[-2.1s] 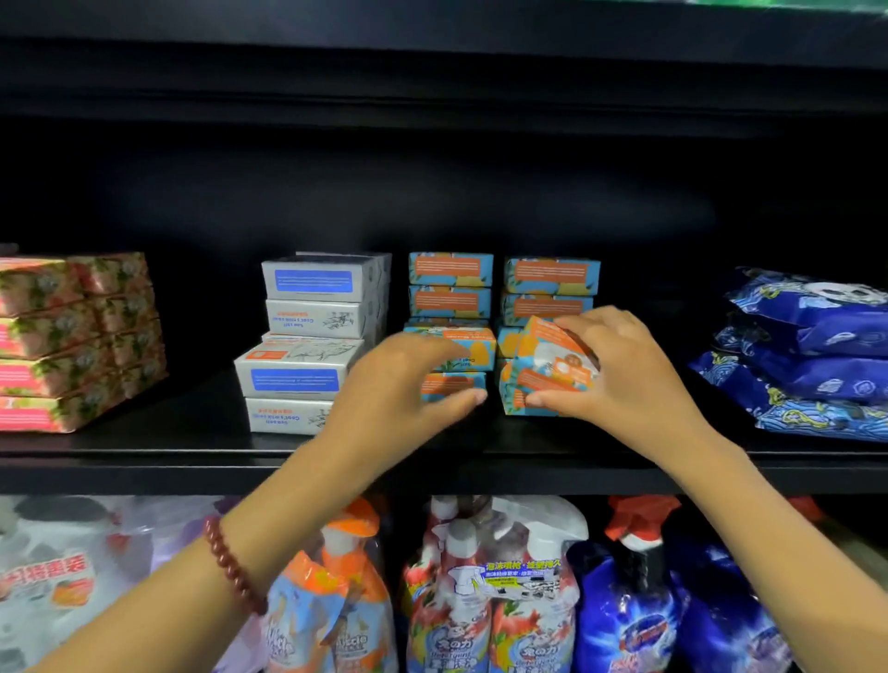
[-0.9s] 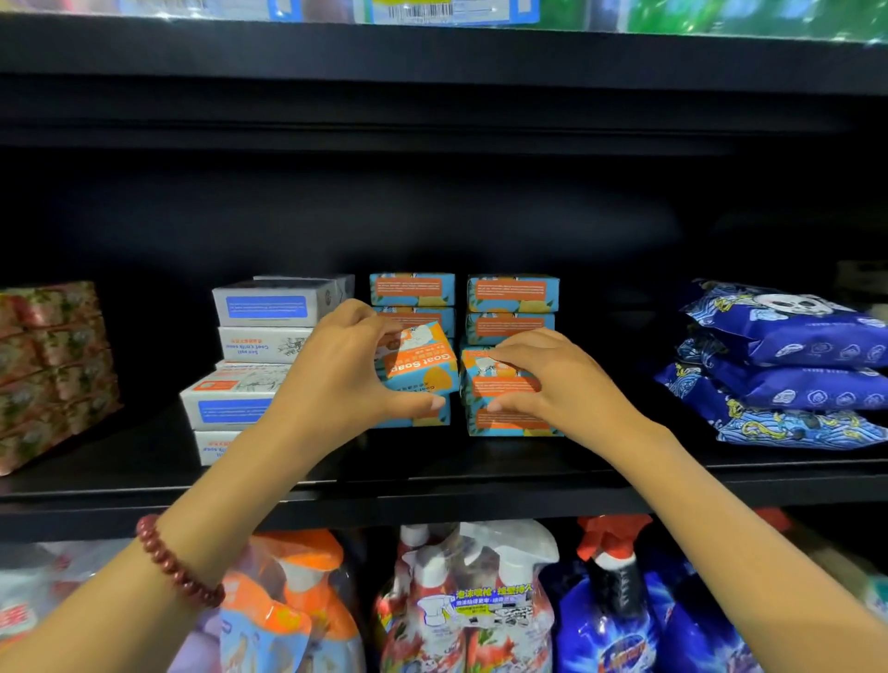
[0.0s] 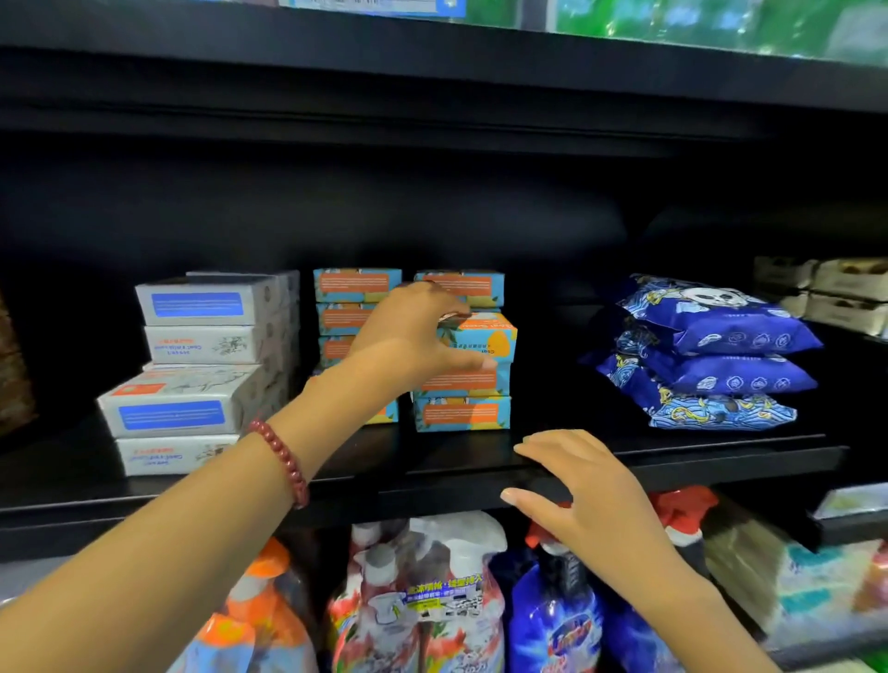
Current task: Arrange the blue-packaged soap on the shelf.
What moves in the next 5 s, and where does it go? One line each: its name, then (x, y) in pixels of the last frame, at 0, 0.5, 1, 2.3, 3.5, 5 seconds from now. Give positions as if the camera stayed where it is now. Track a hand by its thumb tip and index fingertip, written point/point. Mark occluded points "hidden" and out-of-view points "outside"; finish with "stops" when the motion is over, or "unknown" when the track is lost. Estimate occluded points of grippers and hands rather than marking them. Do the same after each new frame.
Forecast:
blue and orange soap box: (377, 409) (377, 409) (377, 409) (490, 439) (466, 289) (461, 293)
blue and orange soap box: (357, 284) (357, 284) (357, 284) (357, 284) (348, 336) (480, 437)
left hand: (492, 356)/(470, 299) (458, 337)/(452, 301) (361, 485)/(340, 472) (375, 367)/(360, 319) (348, 371)/(323, 327) (468, 451)/(458, 427)
right hand: (502, 495)/(509, 453) (504, 490)/(510, 451) (375, 399)/(379, 363) (459, 486)/(473, 394) (445, 311)/(450, 247) (537, 495)/(534, 443)

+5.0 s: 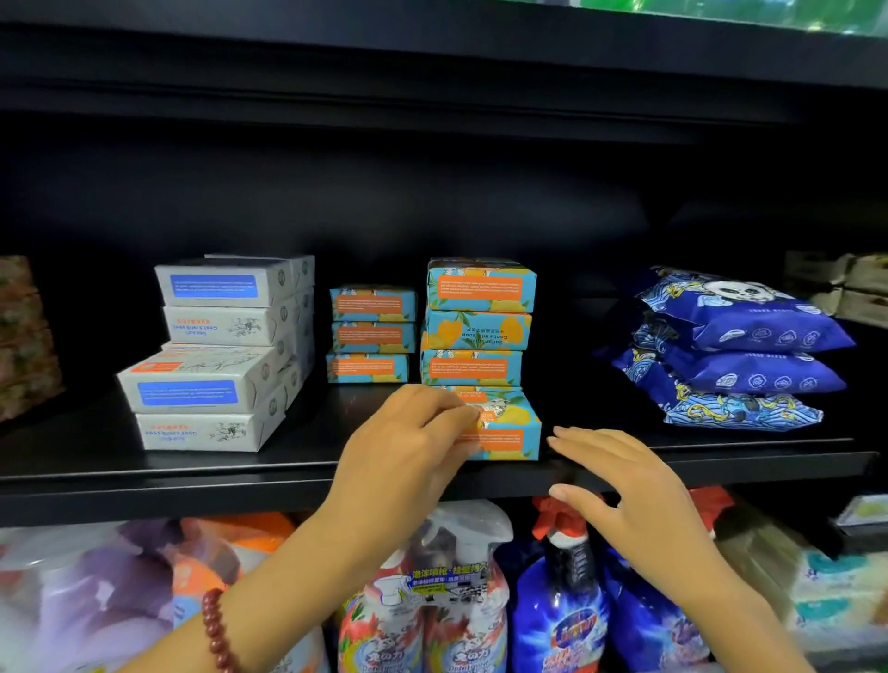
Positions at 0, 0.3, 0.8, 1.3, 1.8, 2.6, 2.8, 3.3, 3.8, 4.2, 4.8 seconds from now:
blue and orange soap box: (488, 426) (491, 421) (477, 401) (463, 411) stops
blue and orange soap box: (373, 304) (373, 304) (373, 304) (373, 304) (360, 303) (447, 348) (499, 373) (555, 383) (508, 359) (456, 377) (471, 377)
blue and orange soap box: (373, 336) (373, 336) (373, 336) (373, 336) (373, 336) (373, 336) (373, 336) (387, 337) (374, 339) (350, 357) (442, 321)
left hand: (476, 440)/(467, 415) (472, 443)/(465, 419) (461, 429)/(455, 398) (362, 470)/(356, 437) (361, 474)/(351, 453) (368, 461)/(365, 418) (400, 377)/(387, 331) (379, 358)/(372, 311) (374, 370)/(347, 337) (358, 399)/(326, 356) (446, 359)/(416, 310)
right hand: (544, 487)/(544, 435) (548, 489)/(544, 436) (542, 488)/(542, 436) (377, 351)/(381, 310) (372, 319)/(361, 275) (436, 373)/(455, 337) (508, 395)/(511, 354) (561, 410)/(567, 359) (519, 376)/(518, 333) (459, 414)/(463, 361) (511, 419)/(533, 367)

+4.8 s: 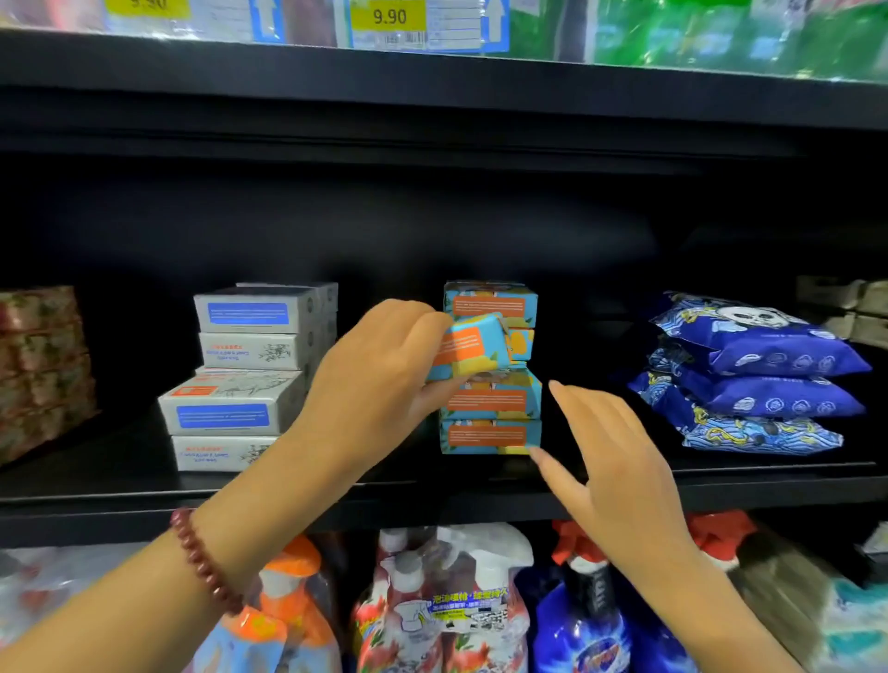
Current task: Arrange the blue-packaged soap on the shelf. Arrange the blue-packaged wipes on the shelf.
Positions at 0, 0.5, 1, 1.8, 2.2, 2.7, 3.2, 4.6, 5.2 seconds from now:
blue and orange soap box: (465, 347) (501, 361) stops
blue and orange soap box: (389, 391) (389, 391) (391, 395) (395, 403) (389, 442) (428, 353) (513, 321) stops
blue panda wipes pack: (756, 336) (756, 336) (756, 336) (756, 336) (756, 336) (756, 336) (756, 336) (703, 337) (649, 403)
left hand: (469, 383)/(440, 336) (495, 372)/(495, 332) (470, 353)/(451, 312) (414, 421)/(402, 375) (424, 460)/(395, 386) (474, 392)/(434, 312) (556, 329)/(524, 294) (680, 473)/(633, 466) (734, 390)/(633, 440)
right hand: (531, 441)/(551, 391) (522, 507)/(533, 471) (504, 509)/(513, 472) (473, 511)/(477, 470) (472, 510)/(479, 468) (491, 513)/(490, 474) (554, 509)/(546, 469) (736, 390)/(759, 318) (776, 400)/(739, 359)

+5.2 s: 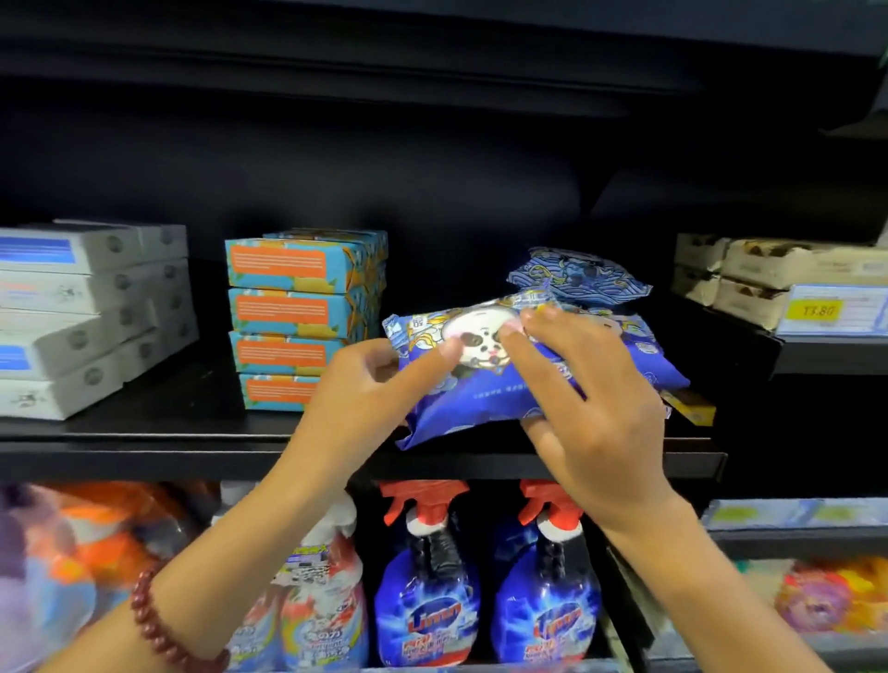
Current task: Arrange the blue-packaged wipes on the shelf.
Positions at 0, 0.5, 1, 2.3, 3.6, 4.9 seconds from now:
blue panda wipes pack: (486, 366) (463, 375) (482, 368) (472, 387) (417, 364) (371, 361)
blue panda wipes pack: (638, 352) (638, 352) (638, 352) (638, 352) (638, 352) (501, 370)
left hand: (465, 348)/(411, 402) (448, 398)/(428, 347) (421, 314)/(442, 349) (446, 409)/(444, 349) (378, 440)/(368, 431) (448, 339)/(448, 376)
right hand: (569, 366)/(520, 317) (496, 395)/(526, 276) (542, 385)/(548, 347) (518, 407)/(512, 363) (463, 376)/(445, 351) (554, 372)/(524, 344)

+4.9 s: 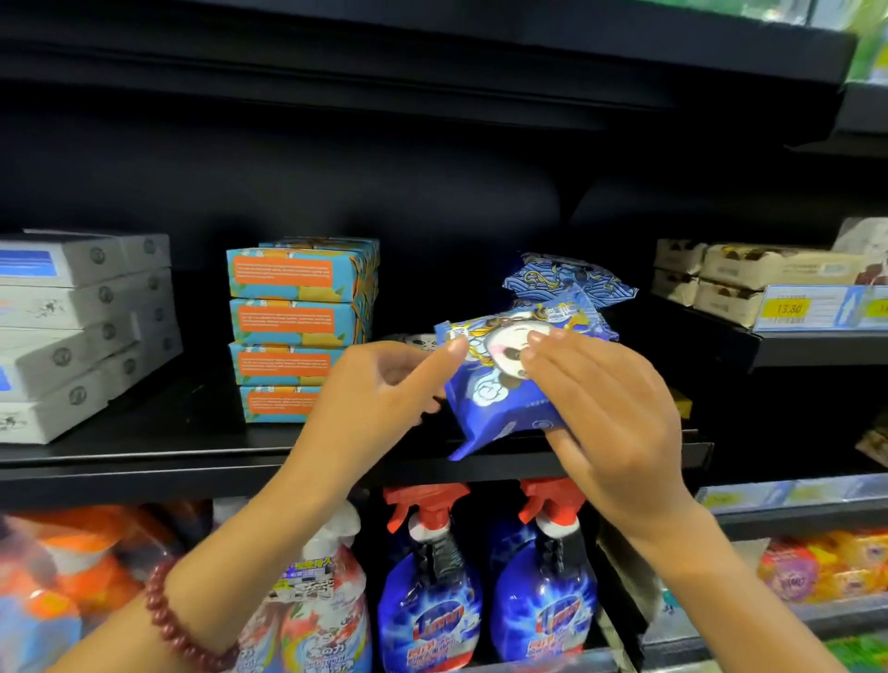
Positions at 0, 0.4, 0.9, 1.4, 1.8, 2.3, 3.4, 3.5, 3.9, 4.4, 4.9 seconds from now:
blue panda wipes pack: (520, 372) (477, 365) (509, 357) (476, 362) (487, 384) (489, 343) (403, 327) (411, 325) stops
blue panda wipes pack: (588, 390) (588, 390) (588, 390) (588, 390) (588, 390) (588, 390) (588, 390) (588, 390) (554, 386) (567, 419) (480, 407)
left hand: (467, 344)/(462, 380) (459, 360)/(449, 331) (488, 395)/(451, 315) (466, 357)/(468, 345) (470, 405)/(462, 356) (431, 430)/(408, 366) (443, 451)/(421, 432) (442, 450)/(420, 429) (440, 453)/(420, 432) (443, 452)/(419, 430) (467, 384)/(451, 409)
right hand: (563, 372)/(533, 347) (521, 385)/(564, 287) (542, 366)/(539, 318) (528, 377)/(528, 355) (498, 406)/(511, 333) (558, 359)/(535, 323) (441, 358)/(446, 326) (445, 358)/(451, 314) (542, 430)/(559, 368) (599, 460)/(569, 390) (516, 425)/(502, 392)

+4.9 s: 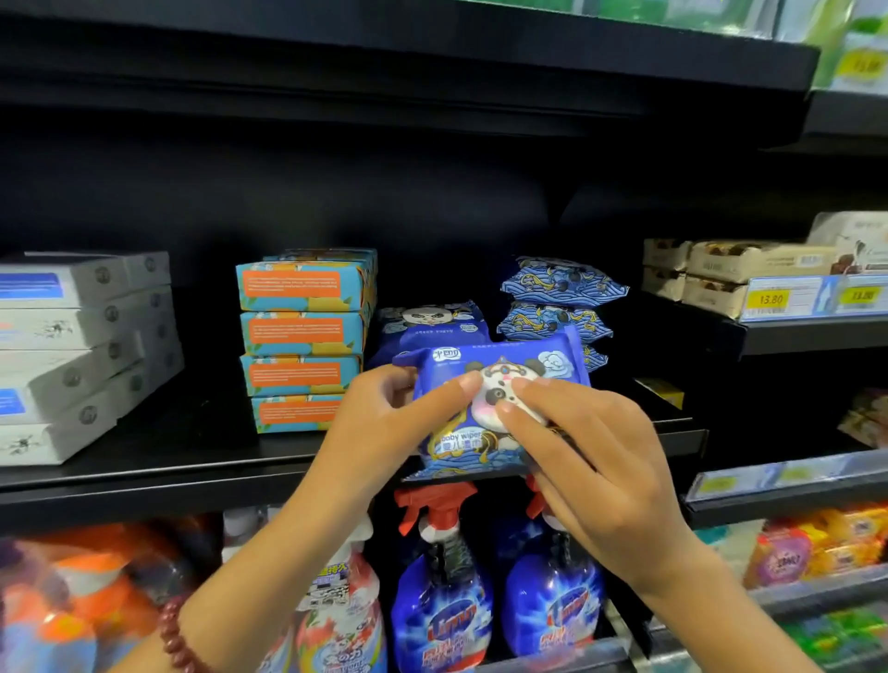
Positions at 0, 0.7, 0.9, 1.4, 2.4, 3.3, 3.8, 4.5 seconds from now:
blue panda wipes pack: (499, 402) (494, 368) (491, 378) (479, 386) (460, 283) (435, 294) (449, 295) (447, 294)
left hand: (480, 384)/(461, 409) (469, 410)/(439, 324) (448, 336)/(435, 349) (467, 417)/(441, 355) (463, 452)/(446, 428) stops
right hand: (527, 420)/(513, 390) (527, 372)/(533, 337) (552, 364)/(538, 352) (526, 416)/(540, 362) (520, 283)/(502, 263) (457, 326)/(460, 288) (488, 316)/(495, 274) (543, 313)/(573, 259)

